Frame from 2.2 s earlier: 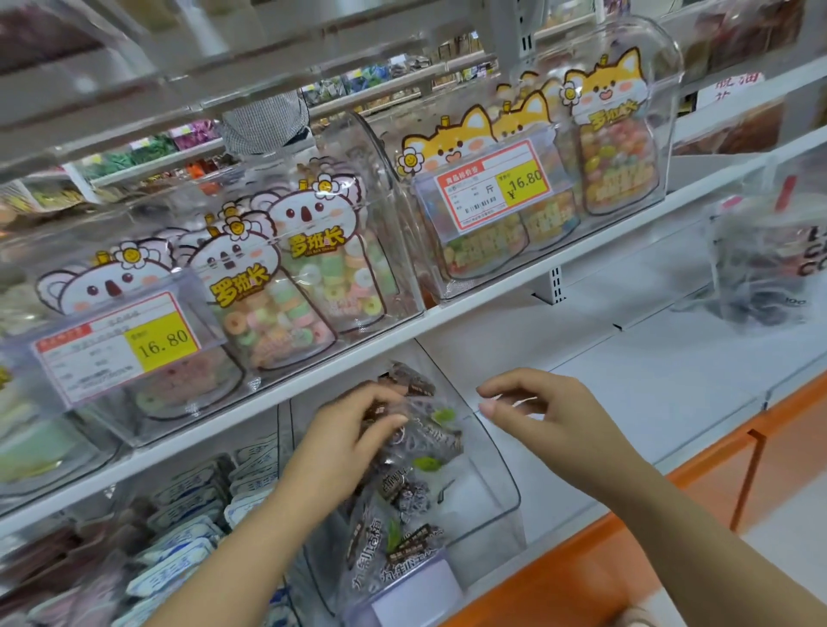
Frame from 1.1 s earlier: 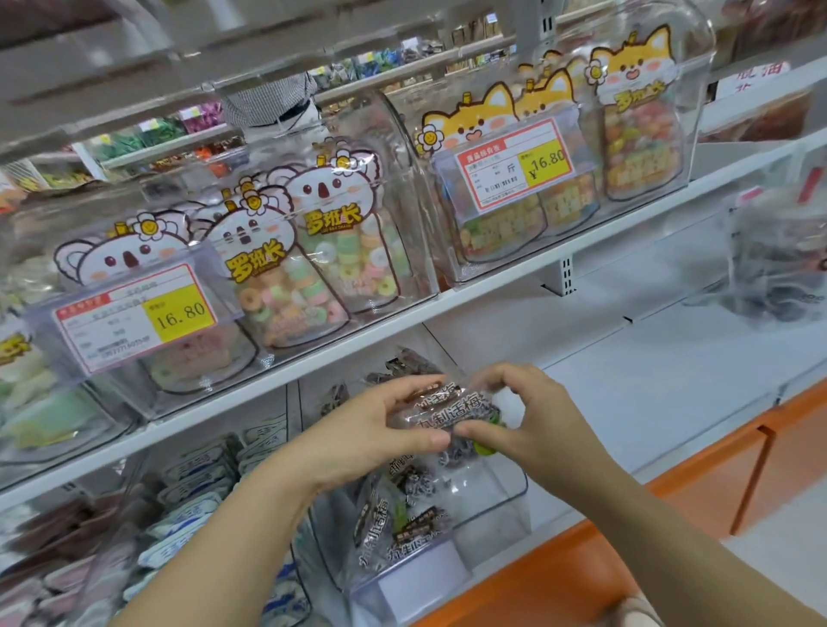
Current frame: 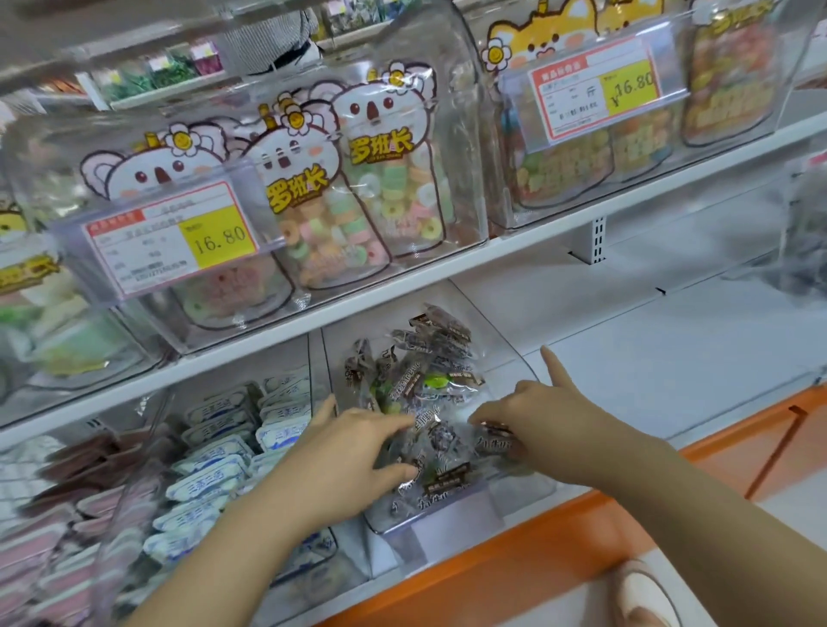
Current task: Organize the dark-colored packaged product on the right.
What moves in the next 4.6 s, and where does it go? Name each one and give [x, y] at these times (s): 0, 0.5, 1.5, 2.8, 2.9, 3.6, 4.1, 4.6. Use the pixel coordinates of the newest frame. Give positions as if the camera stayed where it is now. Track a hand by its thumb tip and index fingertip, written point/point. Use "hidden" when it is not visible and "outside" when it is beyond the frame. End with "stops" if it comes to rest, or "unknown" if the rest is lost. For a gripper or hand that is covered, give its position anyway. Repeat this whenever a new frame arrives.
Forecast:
clear dark plum packet with green fruit print: [495, 440] [401, 460] [380, 471] stops
clear dark plum packet with green fruit print: hidden hidden hidden [429, 448] [426, 448] [415, 428] [385, 366] [347, 405]
left hand: [422, 459]/[423, 397] [402, 460]/[417, 400] [392, 458]/[404, 399] [391, 453]/[404, 394] [392, 452]/[404, 391] [393, 456]/[406, 396] [370, 399]/[378, 361] [407, 419]/[398, 373]
right hand: [519, 420]/[463, 409] [487, 434]/[453, 424] [444, 428]/[460, 428] [456, 473]/[452, 403] [458, 468]/[449, 403] [441, 421]/[428, 398] [474, 409]/[424, 393] [410, 419]/[401, 337]

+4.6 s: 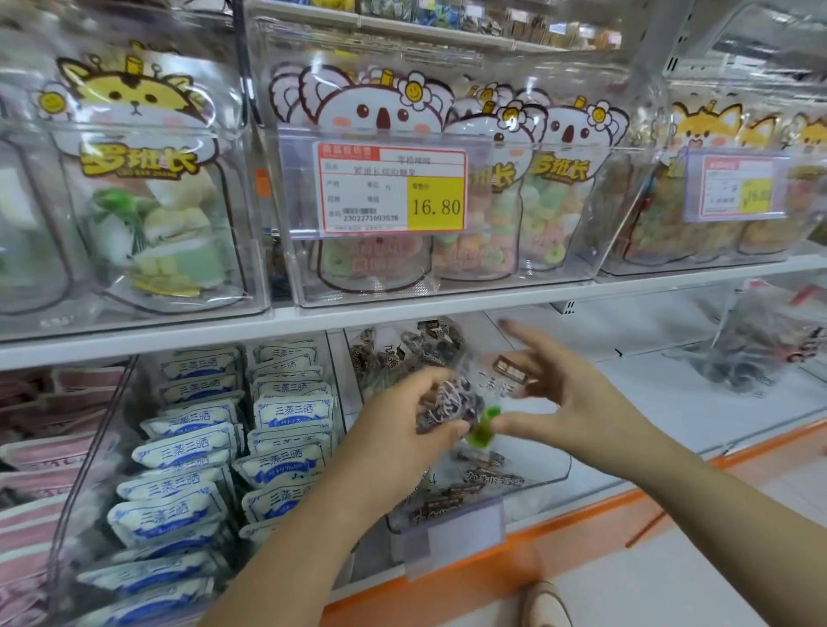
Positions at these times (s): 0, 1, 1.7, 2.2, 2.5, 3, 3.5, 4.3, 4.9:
clear dark plum packet with green fruit print: [472, 401] [480, 453] [492, 457] stops
clear dark plum packet with green fruit print: hidden hidden hidden hidden hidden hidden [436, 434] [525, 399] [588, 365]
clear dark plum packet with green fruit print: hidden hidden hidden hidden hidden hidden hidden [430, 426] [492, 413]
left hand: [471, 423]/[474, 377] [423, 456]/[412, 443] [418, 448]/[415, 448] [416, 452]/[419, 433] [407, 450]/[437, 376] [405, 450]/[420, 379] [394, 445]/[417, 393] [402, 452]/[434, 417] [478, 411]/[482, 396]
right hand: [484, 424]/[481, 343] [461, 451]/[449, 442] [444, 434]/[432, 435] [423, 446]/[433, 444] [423, 449]/[434, 438] [435, 451]/[431, 446] [424, 436]/[449, 432] [535, 411]/[561, 438] [596, 374]/[624, 401]

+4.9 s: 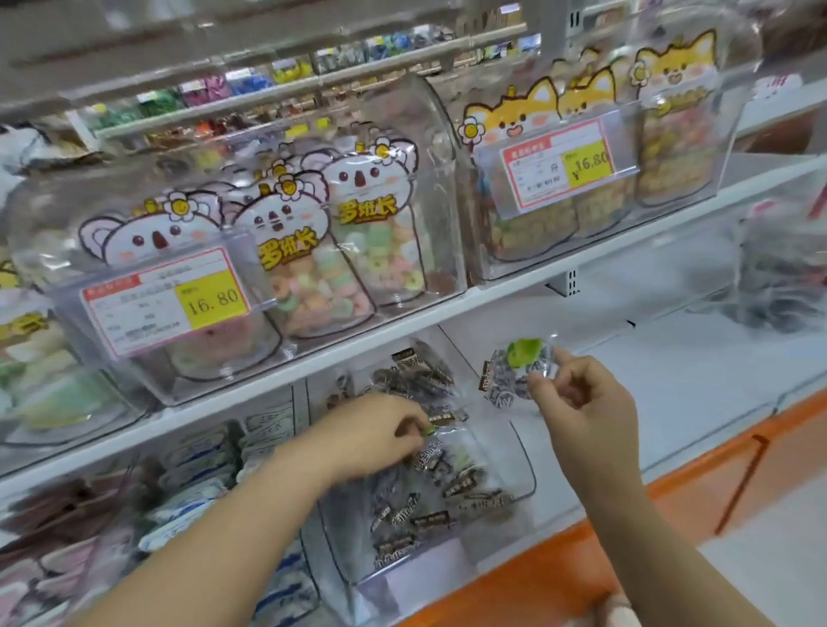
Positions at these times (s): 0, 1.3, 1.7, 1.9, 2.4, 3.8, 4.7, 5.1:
clear dark plum packet with green fruit print: [517, 370] [508, 367] [474, 385] [451, 399] [445, 425] [458, 449] hidden hidden
clear dark plum packet with green fruit print: [437, 440] [465, 460] [456, 464] [456, 464] [456, 464] hidden hidden hidden
left hand: [429, 439]/[439, 421] [479, 433]/[483, 450] [423, 434]/[441, 412] [435, 400]/[432, 394] [443, 447]/[437, 405] [469, 456]/[478, 431] [296, 461]/[318, 433] [291, 451]/[313, 426]
right hand: [531, 376]/[557, 401] [529, 371]/[558, 319] [485, 401]/[505, 395] [468, 421]/[481, 417] [473, 423]/[458, 374] [489, 459]/[470, 464] [405, 475]/[370, 476] [383, 461]/[391, 470]

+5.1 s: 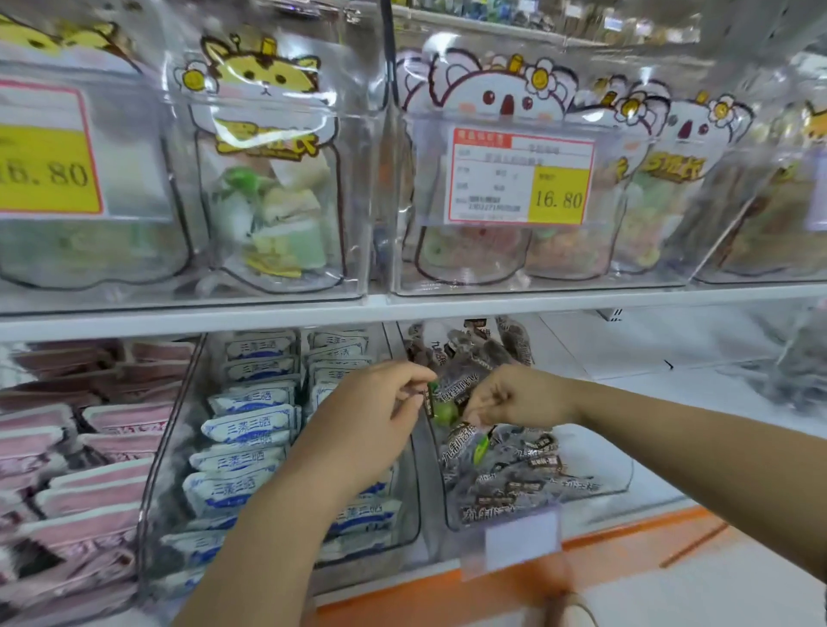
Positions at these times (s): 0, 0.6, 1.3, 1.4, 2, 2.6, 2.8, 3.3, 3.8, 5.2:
clear dark plum packet with green fruit print: [468, 446] [479, 459] [484, 444] [484, 444] hidden hidden hidden hidden hidden hidden
bunch of dark plum packets: hidden hidden hidden hidden hidden [449, 384] [442, 378] [476, 377] [346, 372] [524, 430]
left hand: [422, 383]/[445, 365] [428, 394]/[449, 380] [425, 388]/[447, 373] [427, 388]/[448, 373] [430, 386]/[448, 370] [422, 378]/[445, 362] [412, 374]/[435, 357] [432, 371]/[439, 333] [347, 354]/[347, 357] [537, 432]/[532, 382]
right hand: [467, 420]/[472, 430] [465, 464]/[466, 467] [473, 394]/[484, 391] [467, 407]/[475, 407] [449, 409]/[445, 433] [449, 366]/[453, 337] [435, 366]/[441, 356] [520, 365]/[518, 352] [447, 343]/[454, 320] [537, 414]/[552, 377]

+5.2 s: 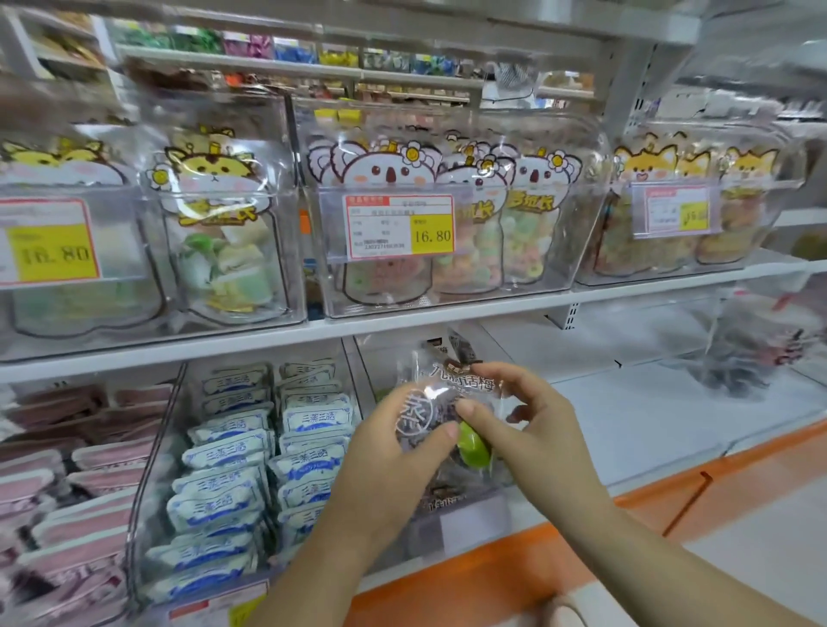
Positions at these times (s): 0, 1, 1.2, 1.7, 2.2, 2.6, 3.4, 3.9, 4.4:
bunch of dark plum packets: [446, 416] [343, 376] [340, 379] [320, 391] [323, 387] [326, 387] [323, 385] [388, 398] [526, 402]
clear dark plum packet with green fruit print: hidden hidden hidden hidden hidden [409, 415] [420, 389] [530, 396] [508, 392]
left hand: [457, 416]/[448, 376] [367, 382]/[333, 341] [361, 383]/[303, 338] [340, 389]/[280, 353] [336, 385]/[280, 352] [337, 381]/[283, 350] [333, 381]/[275, 345] [366, 393]/[314, 339] [496, 383]/[436, 345]
right hand: [457, 403]/[464, 371] [427, 405]/[416, 394] [429, 351]/[445, 365] [479, 399]/[456, 376] [419, 421]/[394, 386] [415, 435]/[388, 396] [405, 375]/[419, 355] [545, 389]/[542, 401] [508, 407]/[521, 434]

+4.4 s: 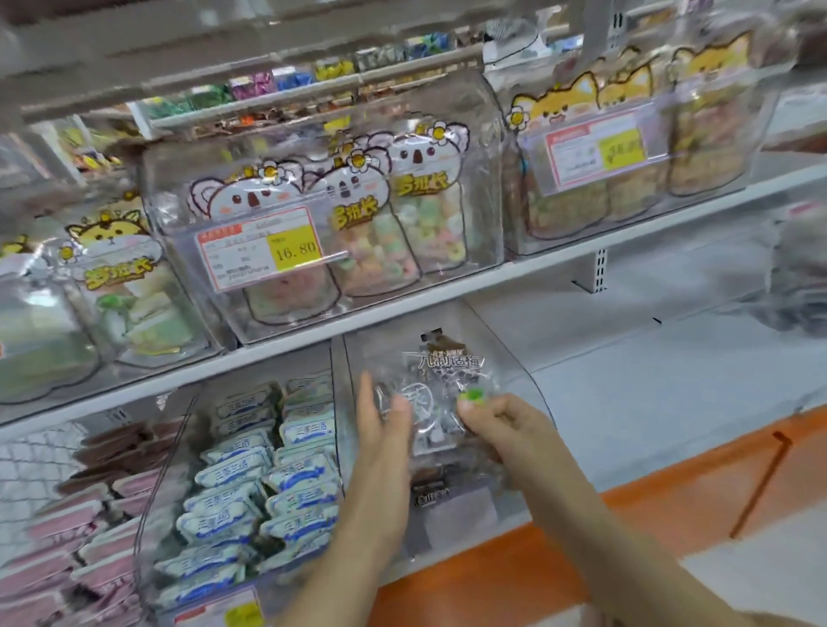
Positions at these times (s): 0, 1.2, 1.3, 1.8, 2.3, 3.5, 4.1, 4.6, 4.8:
bunch of dark plum packets: [437, 398] [402, 449] [398, 422] [398, 388] [401, 409] [415, 413] stops
clear dark plum packet with green fruit print: hidden hidden hidden hidden hidden hidden [394, 383] [404, 362] [376, 378]
left hand: [416, 380]/[367, 348] [411, 488]/[403, 399] [409, 468]/[386, 391] [357, 422]/[367, 391] [351, 421]/[368, 400] [360, 396]/[390, 407] [348, 403]/[376, 395] [376, 400]/[368, 350] [370, 401]/[373, 374]
right hand: [451, 401]/[473, 426] [408, 500]/[372, 393] [411, 456]/[380, 374] [408, 400]/[400, 353] [425, 429]/[388, 402] [384, 364]/[373, 361] [387, 403]/[383, 376] [380, 386]/[405, 350] [365, 395]/[379, 356]

